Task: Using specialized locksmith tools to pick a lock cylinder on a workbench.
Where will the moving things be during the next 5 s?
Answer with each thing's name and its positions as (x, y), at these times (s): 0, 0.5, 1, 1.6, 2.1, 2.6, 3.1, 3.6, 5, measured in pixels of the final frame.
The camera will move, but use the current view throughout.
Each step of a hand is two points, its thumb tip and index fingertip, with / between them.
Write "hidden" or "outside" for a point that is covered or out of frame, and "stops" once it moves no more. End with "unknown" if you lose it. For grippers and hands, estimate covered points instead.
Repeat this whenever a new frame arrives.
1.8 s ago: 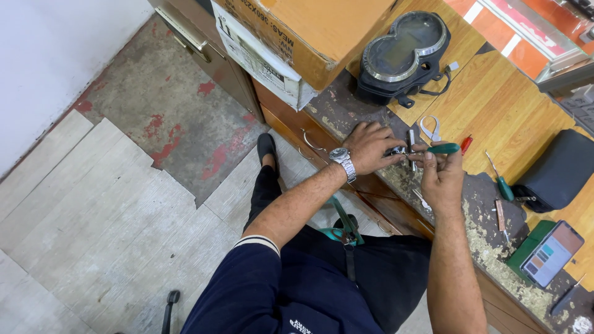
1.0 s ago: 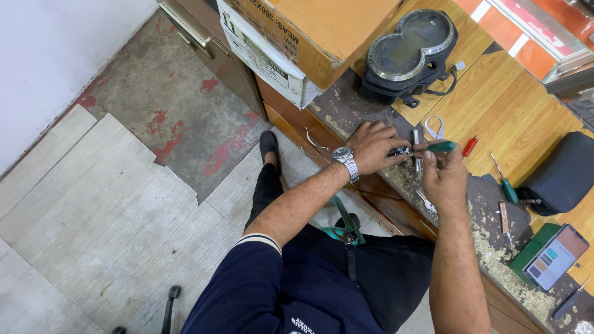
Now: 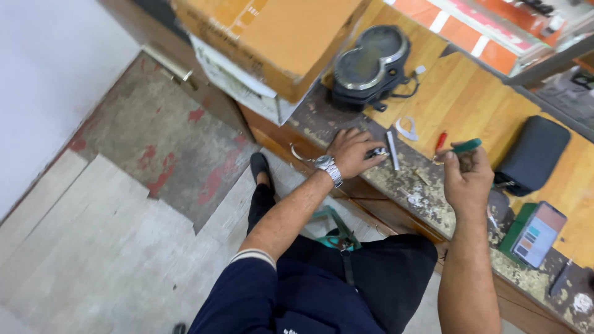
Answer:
green-handled pick with steel shaft: (461, 148) (462, 182) (464, 186) stops
green-handled pick with brass-toned shaft: (483, 170) (483, 170) (469, 146) (501, 186) (484, 193) (420, 164) (396, 153) (394, 153) hidden
right hand: (449, 153)/(453, 147) (462, 190)/(475, 184) (464, 150)/(470, 149) (505, 179)/(505, 172) (489, 186)/(488, 180) (418, 168)/(417, 160) (400, 158)/(399, 153) (398, 158)/(397, 153) (396, 155)/(395, 154)

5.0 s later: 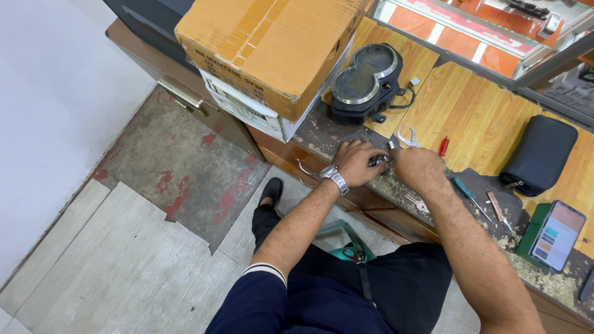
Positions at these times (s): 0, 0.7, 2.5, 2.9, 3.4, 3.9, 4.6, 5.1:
left hand: (385, 164)/(384, 155) (386, 163)/(384, 156) (418, 256)/(421, 237) (407, 236)/(413, 233) (401, 238)/(405, 232) (418, 263)/(389, 250) (479, 328)/(487, 322) (443, 262)/(447, 250)
right hand: (396, 163)/(395, 162) (401, 156)/(400, 154) (378, 229)/(378, 221) (390, 234)/(389, 227) (375, 221)/(380, 215) (377, 219)/(383, 214) (361, 231)/(362, 224) (360, 232)/(362, 225)

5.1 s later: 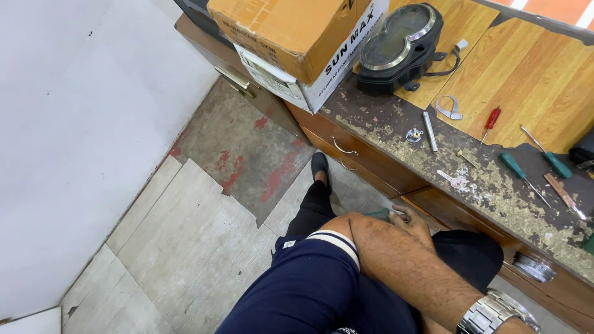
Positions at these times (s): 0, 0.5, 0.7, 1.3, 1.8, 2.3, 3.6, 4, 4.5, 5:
left hand: (451, 235)/(460, 225) (462, 166)/(465, 155) (428, 130)/(420, 110) (412, 147)/(409, 132) (410, 152)/(409, 136) (409, 153)/(412, 136) (413, 151)/(410, 136) stops
right hand: (389, 213)/(393, 207) (383, 184)/(388, 180) (390, 215)/(392, 210) stops

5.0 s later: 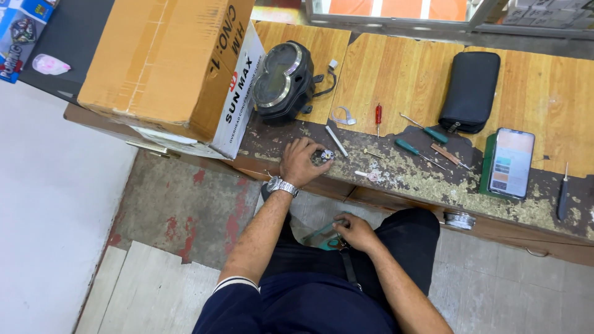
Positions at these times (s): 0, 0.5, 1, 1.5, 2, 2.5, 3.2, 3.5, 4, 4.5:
silver metal tube: (336, 141) (336, 141) (336, 141) (336, 141) (336, 141) (336, 141) (336, 141) (333, 141) (350, 157) (360, 163)
left hand: (331, 162)/(321, 151) (331, 163)/(323, 150) (332, 162)/(323, 150) (332, 161)/(323, 150) (331, 160)/(322, 149) (319, 162)/(311, 146) (271, 241)/(269, 243) (273, 239)/(271, 239) (274, 240)/(272, 240) (299, 238)/(297, 234)
right hand: (334, 225)/(335, 220) (335, 225)/(335, 219) (337, 226)/(336, 220) (336, 226)/(336, 220) (335, 226)/(334, 220) (336, 221)/(335, 215) (330, 138)/(335, 136) (324, 141)/(332, 138) (345, 161)/(348, 152) (360, 161)/(363, 154)

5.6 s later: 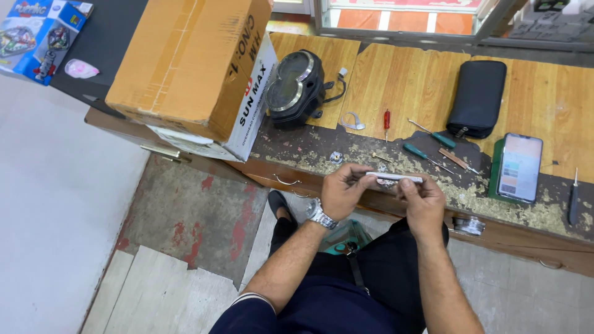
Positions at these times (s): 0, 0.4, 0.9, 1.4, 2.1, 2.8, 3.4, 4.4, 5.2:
silver metal tube: (394, 177) (379, 192) (370, 200) (367, 197) (363, 193) (357, 184) (371, 197) (352, 200) (360, 149)
left hand: (375, 177)/(372, 170) (373, 201)/(372, 190) (370, 199)/(371, 186) (364, 201)/(366, 190) (359, 197)/(361, 186) (350, 186)/(354, 186) (361, 198)/(368, 209) (349, 196)/(349, 198) (335, 165)/(332, 152)
right hand: (404, 179)/(403, 181) (368, 196)/(372, 187) (367, 201)/(370, 192) (389, 190)/(385, 180) (389, 189)/(381, 182) (399, 192)/(390, 184) (385, 195)/(379, 189) (357, 197)/(347, 186) (341, 157)/(339, 148)

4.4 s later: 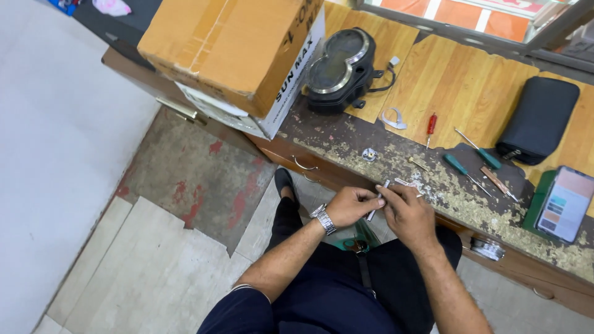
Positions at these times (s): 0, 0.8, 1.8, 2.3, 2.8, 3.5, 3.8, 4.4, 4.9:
silver metal tube: (378, 200) (389, 147) (382, 147) (384, 147) (384, 148) (386, 148) (386, 148) (394, 145) (386, 147)
left hand: (383, 200)/(380, 201) (370, 161)/(368, 146) stops
right hand: (389, 201)/(382, 188) (381, 155)/(380, 145) (378, 157)/(379, 148) (379, 157)/(380, 149) (378, 158)/(384, 152) (379, 160)/(389, 153) (379, 159)/(386, 152) (387, 159)/(388, 149) (381, 158)/(392, 157)

